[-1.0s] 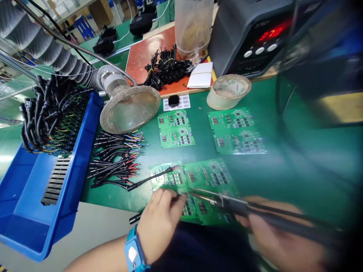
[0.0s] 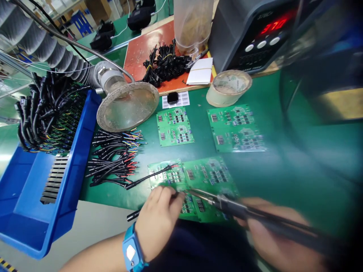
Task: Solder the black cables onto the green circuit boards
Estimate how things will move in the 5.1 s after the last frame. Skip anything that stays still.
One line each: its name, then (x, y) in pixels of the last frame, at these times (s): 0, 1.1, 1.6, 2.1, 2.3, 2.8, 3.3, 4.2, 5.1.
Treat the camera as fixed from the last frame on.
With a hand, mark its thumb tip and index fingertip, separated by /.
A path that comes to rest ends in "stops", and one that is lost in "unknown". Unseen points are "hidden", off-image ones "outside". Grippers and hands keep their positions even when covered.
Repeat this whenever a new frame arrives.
soldering iron: (247, 213) hidden hidden (320, 175) (319, 178) (308, 179) (305, 179) (303, 178) (325, 180)
black cable with red leads: (136, 214) (155, 193) stops
black cable with red leads: hidden hidden hidden (182, 164) (191, 164) stops
left hand: (177, 204)/(185, 191) (157, 194)/(165, 182) (114, 163)/(121, 152) (180, 167)/(187, 155) (191, 169)/(205, 160) (194, 174)/(205, 163) stops

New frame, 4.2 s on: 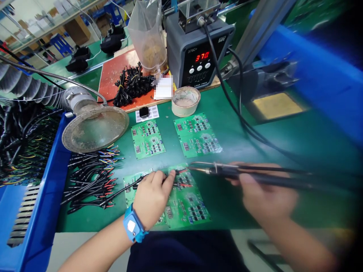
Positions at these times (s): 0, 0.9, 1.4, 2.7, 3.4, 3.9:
soldering iron: (238, 173) (251, 172) (262, 182) (274, 210) (266, 213) (264, 213)
black cable with red leads: (167, 175) (167, 174) (170, 175) (158, 184) stops
black cable with red leads: hidden hidden (131, 223) (140, 215) stops
left hand: (166, 182)/(173, 170) (167, 182)/(173, 170) (182, 198)/(185, 177) (183, 207)/(193, 194) stops
right hand: (237, 174)/(234, 170) (251, 170)/(256, 171) (268, 180)/(272, 178) (282, 206)/(283, 209) (271, 214)/(270, 213) (266, 212)/(259, 210)

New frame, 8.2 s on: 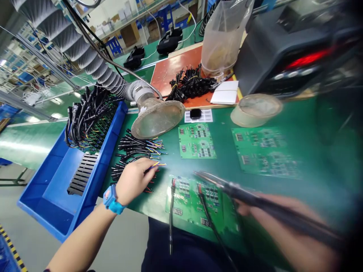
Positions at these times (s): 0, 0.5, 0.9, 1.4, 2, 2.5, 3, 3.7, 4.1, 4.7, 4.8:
soldering iron: (258, 202) (240, 203) (232, 204) (231, 202) (238, 196) (239, 200) (234, 201) (245, 197) (242, 199) stops
black cable with yellow and blue leads: (149, 168) (166, 179) (168, 181) (170, 180) (171, 180) (158, 187) (158, 189) (157, 189) (157, 193) stops
left hand: (157, 168)/(161, 167) (176, 180)/(170, 181) (177, 183)/(172, 182) (175, 181)/(172, 181) (177, 182)/(172, 183) (176, 188)/(180, 190) (175, 186)/(179, 188) (172, 188)/(178, 189) (177, 195)/(184, 190) stops
right hand: (251, 204)/(249, 197) (233, 204)/(233, 197) (228, 207)/(227, 201) (227, 207)/(227, 201) (237, 197)/(239, 198) (234, 198)/(236, 196) (233, 200)/(233, 199) (240, 195)/(241, 197) (237, 196)/(241, 197) (238, 198)/(241, 200) (238, 198)/(240, 199)

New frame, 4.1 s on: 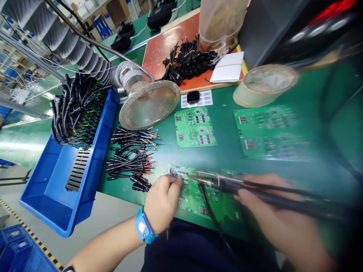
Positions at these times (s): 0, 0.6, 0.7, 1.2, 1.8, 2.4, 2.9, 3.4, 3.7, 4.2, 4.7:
soldering iron: (244, 188) (245, 190) (245, 190) (249, 193) (244, 192) (269, 198) (290, 203) (296, 208) (297, 210) (293, 210) (285, 207)
black cable with yellow and blue leads: hidden hidden hidden hidden hidden (160, 184) (180, 165) (187, 178) (196, 179) (200, 180) (200, 180)
left hand: (175, 186)/(182, 180) (177, 188)/(183, 181) (176, 188)/(182, 182) (176, 188)/(181, 188) (174, 186)/(180, 185) (170, 174)/(177, 173) (185, 167)/(190, 167) (193, 181)/(195, 181) (201, 178)/(199, 183) (205, 179)/(202, 184) (205, 179)/(203, 184)
right hand: (238, 184)/(243, 186) (239, 187)/(243, 188) (240, 187)/(242, 188) (245, 188)/(249, 192) (242, 190)/(246, 193) unknown

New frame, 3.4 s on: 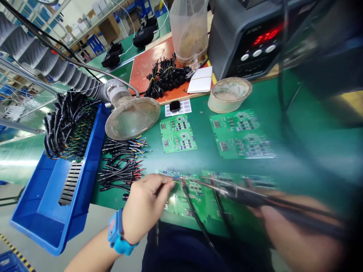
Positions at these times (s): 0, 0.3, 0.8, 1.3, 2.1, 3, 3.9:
soldering iron: (255, 199) (256, 201) (254, 201) (248, 200) (257, 199) (251, 201) (259, 201)
black cable with yellow and blue leads: (167, 181) (179, 182) (182, 183) (183, 183) (184, 179) (185, 182) (150, 193)
left hand: (172, 183)/(175, 183) (183, 181)/(182, 186) (187, 181)/(184, 186) (187, 181)/(186, 186) (184, 180)/(184, 186) (182, 181)/(185, 186) (187, 185)/(194, 188)
right hand: (258, 199)/(265, 204) (257, 198)/(269, 205) (253, 199)/(260, 204) (247, 200)/(251, 203) (256, 201)/(274, 204) (250, 198)/(271, 222) (259, 201)/(276, 209)

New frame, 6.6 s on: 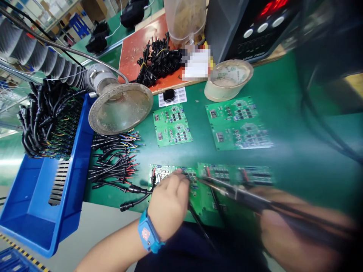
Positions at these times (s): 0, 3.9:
left hand: (185, 187)/(190, 181) (196, 169)/(198, 168)

